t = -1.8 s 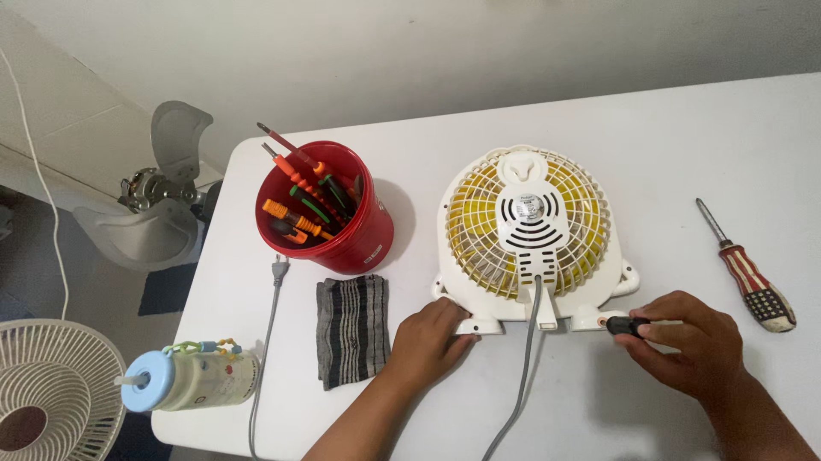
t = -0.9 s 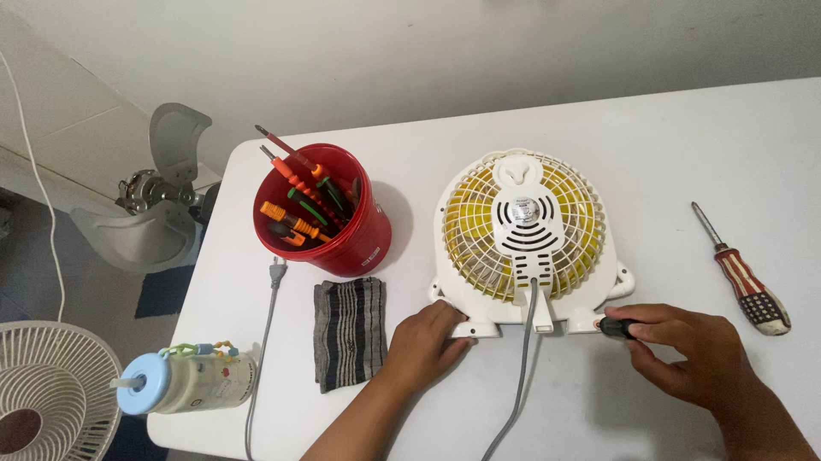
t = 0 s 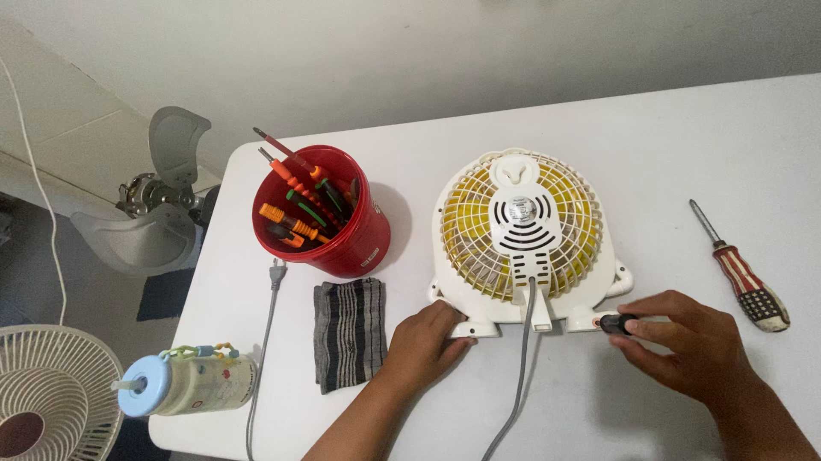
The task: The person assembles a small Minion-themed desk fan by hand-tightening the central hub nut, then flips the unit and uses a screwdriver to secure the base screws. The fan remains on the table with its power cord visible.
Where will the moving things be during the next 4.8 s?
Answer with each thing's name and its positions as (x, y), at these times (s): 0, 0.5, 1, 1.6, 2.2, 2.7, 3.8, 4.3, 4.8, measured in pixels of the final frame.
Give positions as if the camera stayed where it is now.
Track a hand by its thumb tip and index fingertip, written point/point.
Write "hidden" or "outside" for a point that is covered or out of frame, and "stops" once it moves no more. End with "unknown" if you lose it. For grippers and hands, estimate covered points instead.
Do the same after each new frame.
right hand: (612, 342)/(632, 319) (621, 343)/(642, 319) (612, 341)/(635, 319) (617, 343)/(637, 324) (614, 339)/(635, 317) (607, 338)/(634, 323) (613, 337)/(634, 321) (622, 336)/(630, 323) (602, 335)/(608, 314)

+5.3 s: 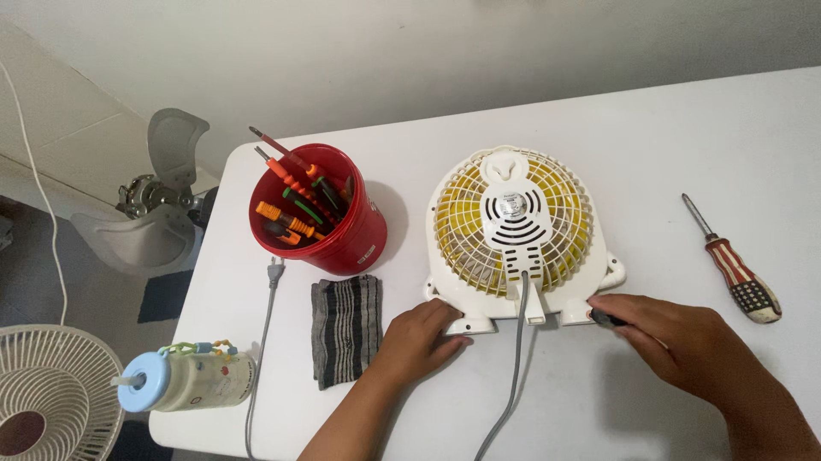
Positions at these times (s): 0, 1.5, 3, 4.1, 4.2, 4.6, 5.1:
right hand: (614, 332)/(594, 296) (602, 338)/(592, 305) (608, 336)/(596, 307) (607, 335)/(592, 297) (606, 334)/(593, 301) (593, 336)/(595, 301) (589, 317)/(603, 289)

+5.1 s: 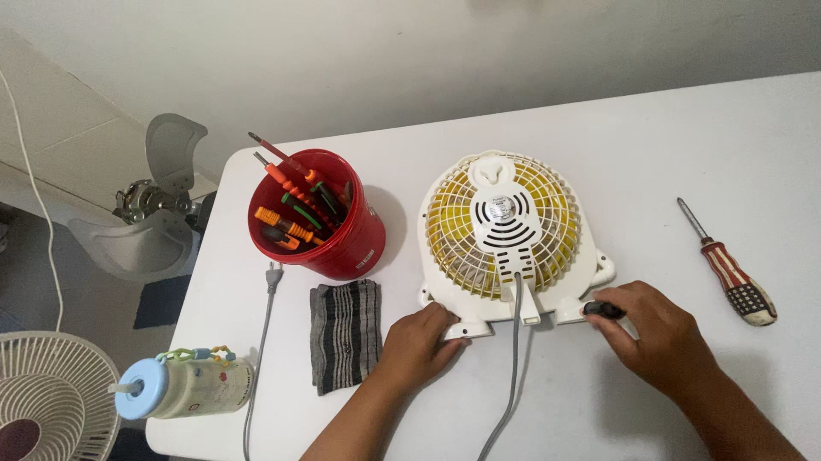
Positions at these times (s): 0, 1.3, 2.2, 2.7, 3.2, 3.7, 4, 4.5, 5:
black-handled screwdriver with yellow collar: (602, 309) hidden hidden hidden hidden hidden hidden hidden (580, 299)
small white and yellow desk fan: (507, 238) (501, 241) (490, 237) stops
right hand: (589, 319)/(603, 291) (603, 307)/(617, 322) (612, 301)/(606, 298) (589, 307)/(607, 305) (616, 313)/(606, 296) (594, 308)/(608, 308) (605, 310)/(585, 280) (625, 303)/(616, 299) (607, 311)/(608, 298)

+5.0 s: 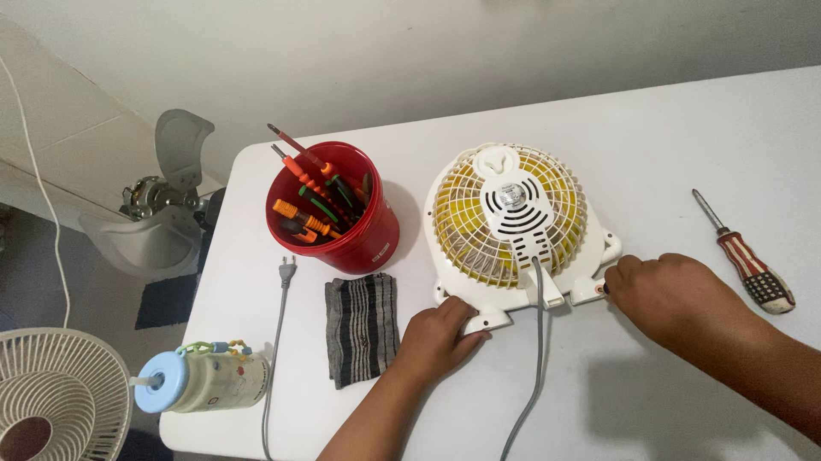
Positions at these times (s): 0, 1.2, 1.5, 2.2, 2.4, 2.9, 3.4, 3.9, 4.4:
black-handled screwdriver with yellow collar: (605, 289) (614, 285) (615, 288) (613, 282) (612, 283) (607, 287) (610, 284) (611, 282) (628, 282)
right hand: (634, 302)/(634, 289) (673, 299)/(647, 282) (650, 305)/(649, 290) (616, 309)/(653, 290) (653, 306)/(615, 274) (668, 304)/(629, 280) (624, 304)/(637, 284) (600, 291)/(625, 279) (611, 297)/(632, 287)

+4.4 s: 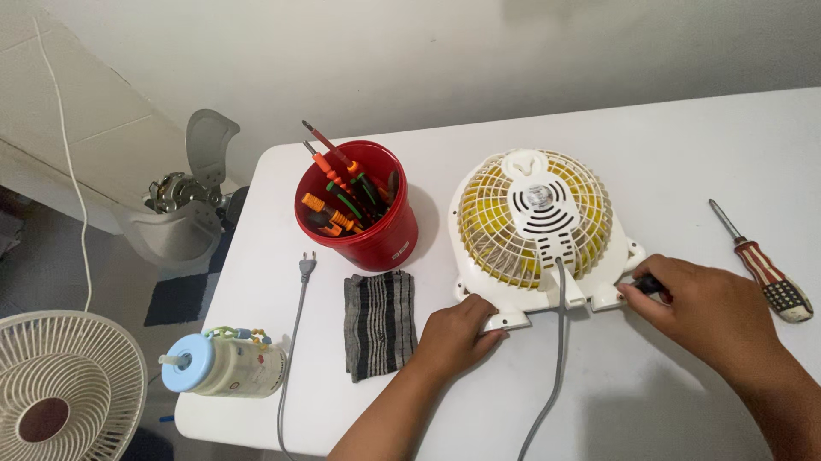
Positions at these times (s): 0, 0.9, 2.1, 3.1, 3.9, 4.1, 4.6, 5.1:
black-handled screwdriver with yellow collar: (647, 284) (553, 338) (567, 341) (666, 277) (537, 319) (527, 318) (504, 313) (511, 313)
left hand: (503, 338)/(492, 315) (514, 358)/(502, 322) (517, 350)/(493, 351) (491, 318)/(485, 315) (503, 335)/(496, 312) stops
right hand: (630, 298)/(650, 290) (567, 356)/(572, 325) (585, 351)/(587, 327) (696, 283)/(694, 277) (545, 340)/(546, 307) (538, 335)/(532, 302) (525, 329)/(496, 300) (502, 326)/(528, 307)

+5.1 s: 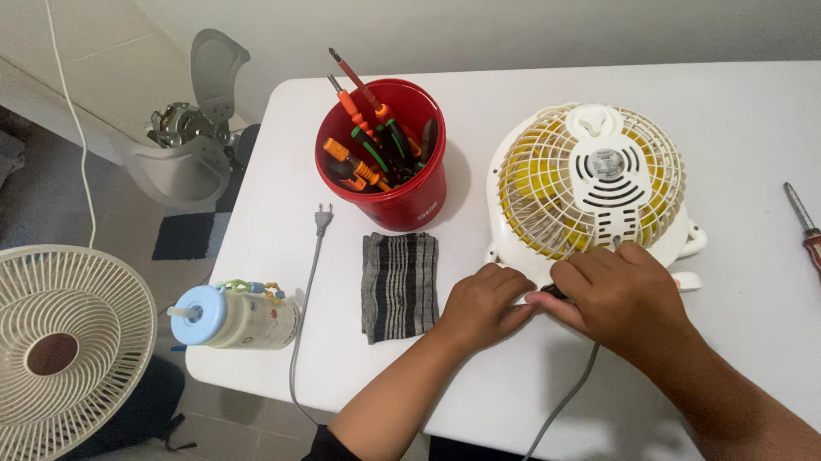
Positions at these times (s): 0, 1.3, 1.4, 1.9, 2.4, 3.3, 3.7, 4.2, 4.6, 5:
black-handled screwdriver with yellow collar: (550, 291) hidden hidden hidden hidden (549, 301) (552, 306) stops
right hand: (539, 305)/(570, 286) (559, 312)/(539, 301) (550, 320)/(543, 300) (566, 317)/(550, 310) (561, 318)/(553, 304) (546, 322)/(546, 300) (554, 326)/(549, 306) (546, 328)/(541, 304) stops

